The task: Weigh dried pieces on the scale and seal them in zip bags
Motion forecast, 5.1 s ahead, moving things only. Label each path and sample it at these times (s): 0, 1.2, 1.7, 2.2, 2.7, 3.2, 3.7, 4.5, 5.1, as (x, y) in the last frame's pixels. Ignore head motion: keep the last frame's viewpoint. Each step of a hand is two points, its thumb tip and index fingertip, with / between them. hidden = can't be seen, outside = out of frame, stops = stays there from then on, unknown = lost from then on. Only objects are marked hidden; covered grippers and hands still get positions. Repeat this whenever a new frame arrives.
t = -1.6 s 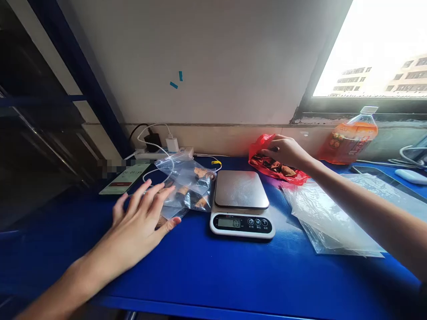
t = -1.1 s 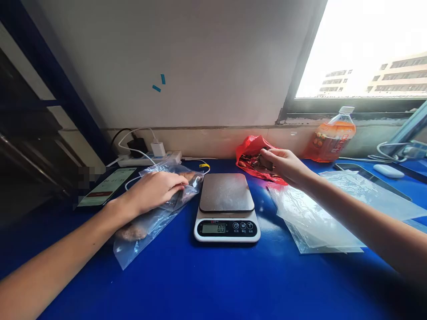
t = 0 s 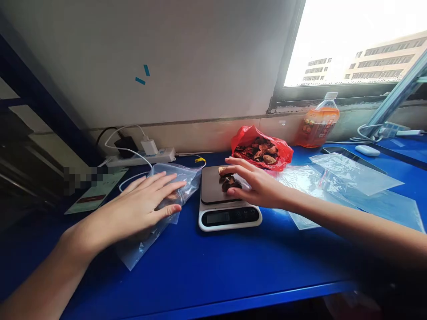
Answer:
small dark dried peel piece: hidden hidden hidden hidden hidden (253, 146) (257, 139) (261, 189) (244, 175)
left hand: (180, 207)/(185, 185) (195, 219)/(209, 222) (194, 215)/(208, 217) (191, 217)/(203, 219) (192, 216)/(203, 217) (194, 218)/(204, 218) (195, 213)/(204, 213) (196, 209)/(205, 211) (192, 212)/(203, 211)
right hand: (229, 193)/(223, 178) (281, 157)/(279, 159) (259, 154)/(256, 157) (246, 147)/(242, 148) unknown

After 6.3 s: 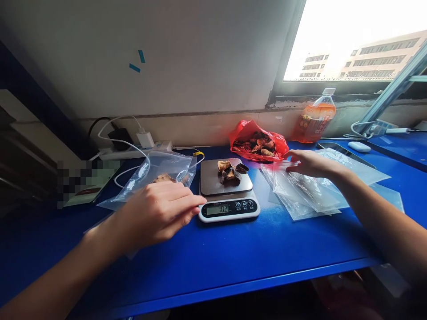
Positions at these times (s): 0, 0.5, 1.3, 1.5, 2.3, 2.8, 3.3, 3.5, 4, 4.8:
clear zip bag with red seal: (307, 187) (287, 192) (293, 254) (294, 255) (276, 265) (271, 256) (259, 239) (251, 212) (231, 218) (198, 183)
left hand: (194, 205)/(203, 204) (214, 202)/(222, 200) (256, 231)/(269, 230) (255, 232)/(263, 237) (246, 239)/(250, 257) (245, 253)/(256, 257) (237, 211)/(229, 215) (235, 195)/(230, 161) (225, 229)/(240, 180) (203, 198)/(203, 159)
right hand: (287, 169)/(282, 163) (288, 158)/(279, 163) (264, 221)/(269, 225) (261, 225)/(263, 225) (265, 240)/(271, 253) (281, 238)/(288, 254) (268, 205)/(277, 214) (283, 189)/(293, 203) (262, 237)/(250, 226) (235, 181)/(238, 179)

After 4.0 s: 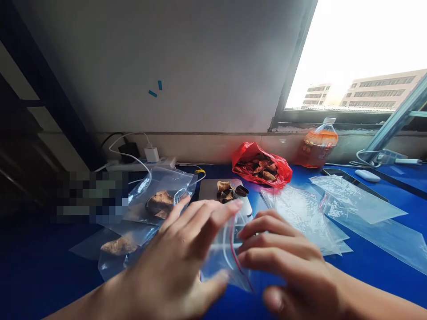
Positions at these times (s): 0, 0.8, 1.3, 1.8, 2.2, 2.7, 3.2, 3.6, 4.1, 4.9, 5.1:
bunch of dried brown peel pieces: (225, 191) (226, 193) (219, 196) (219, 189) (221, 189) (192, 212) (211, 259) (241, 261) (229, 255) (234, 244) (244, 267)
clear zip bag with red seal: (223, 249) (195, 203) (196, 206) (191, 197) (195, 199) (196, 199) (213, 222) (229, 235) (221, 231) (227, 219) (234, 241)
left hand: (217, 260)/(236, 206) (198, 220)/(202, 179) (206, 223)/(206, 180) (198, 213)/(196, 171) (198, 213)/(197, 173) (203, 216)/(188, 170) unknown
right hand: (254, 280)/(242, 263) (235, 203)/(237, 202) (221, 204)/(213, 203) (223, 207)/(217, 204) (225, 202)/(220, 205) (208, 200)/(203, 196) (248, 200)/(252, 216) (254, 187)/(257, 179) (239, 201)/(242, 183) (251, 199)/(250, 187) (251, 201)/(248, 193)

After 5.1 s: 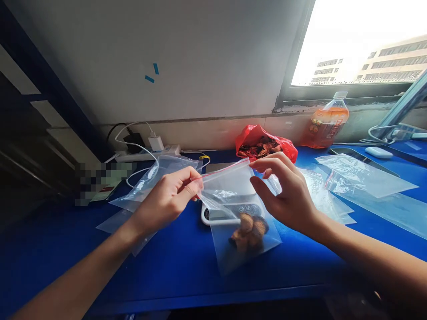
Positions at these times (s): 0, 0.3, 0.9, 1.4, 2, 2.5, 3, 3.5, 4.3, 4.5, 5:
bunch of dried brown peel pieces: (249, 234) (288, 294) (279, 291) (256, 253) (182, 187) (175, 173) (179, 183) (182, 187) (184, 197) stops
clear zip bag with red seal: (239, 213) (269, 276) (266, 273) (244, 235) (169, 169) (166, 173) (170, 181) stops
left hand: (201, 178)/(198, 191) (225, 215)/(225, 226) (227, 224)/(227, 237) (202, 203)/(207, 211) (141, 139)/(139, 137) (150, 147)/(143, 148) (154, 148)/(149, 150) (154, 152)/(152, 153) (159, 152)/(157, 153) stops
right hand: (255, 177)/(251, 169) (232, 219)/(227, 213) (238, 226)/(243, 237) (254, 184)/(260, 191) (281, 150)/(282, 160) (232, 260)/(248, 259) (229, 293)/(236, 285) (229, 284)/(242, 277) (233, 257)/(241, 258) (234, 266)/(241, 265) (235, 265)/(241, 263)

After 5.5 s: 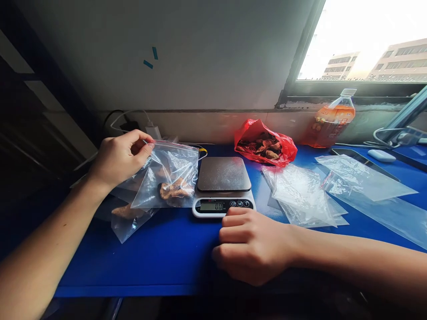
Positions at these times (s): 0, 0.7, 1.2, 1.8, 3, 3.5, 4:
bunch of dried brown peel pieces: (175, 189) (152, 164) (153, 165) (156, 164) (176, 156) hidden hidden
clear zip bag with red seal: (167, 174) (144, 159) (147, 159) (152, 159) (170, 162) (167, 163) (177, 163)
left hand: (152, 147)/(153, 145) (118, 135)/(117, 139) unknown
right hand: (220, 268)/(228, 265) (220, 286)/(235, 279) (223, 281)/(231, 277) (220, 282)/(233, 277) (213, 270)/(223, 269) outside (281, 305)/(273, 286)

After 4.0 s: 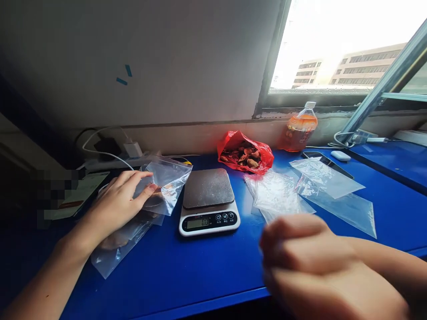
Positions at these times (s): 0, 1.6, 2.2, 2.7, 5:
clear zip bag with red seal: (163, 183) (143, 176) stops
red plastic bag of dried peel: (244, 154) hidden (251, 156) (246, 141) (252, 152)
left hand: (155, 181)/(153, 175) (170, 191)/(172, 178) (242, 154)/(239, 135) (232, 100)/(237, 94) (170, 176)/(174, 176)

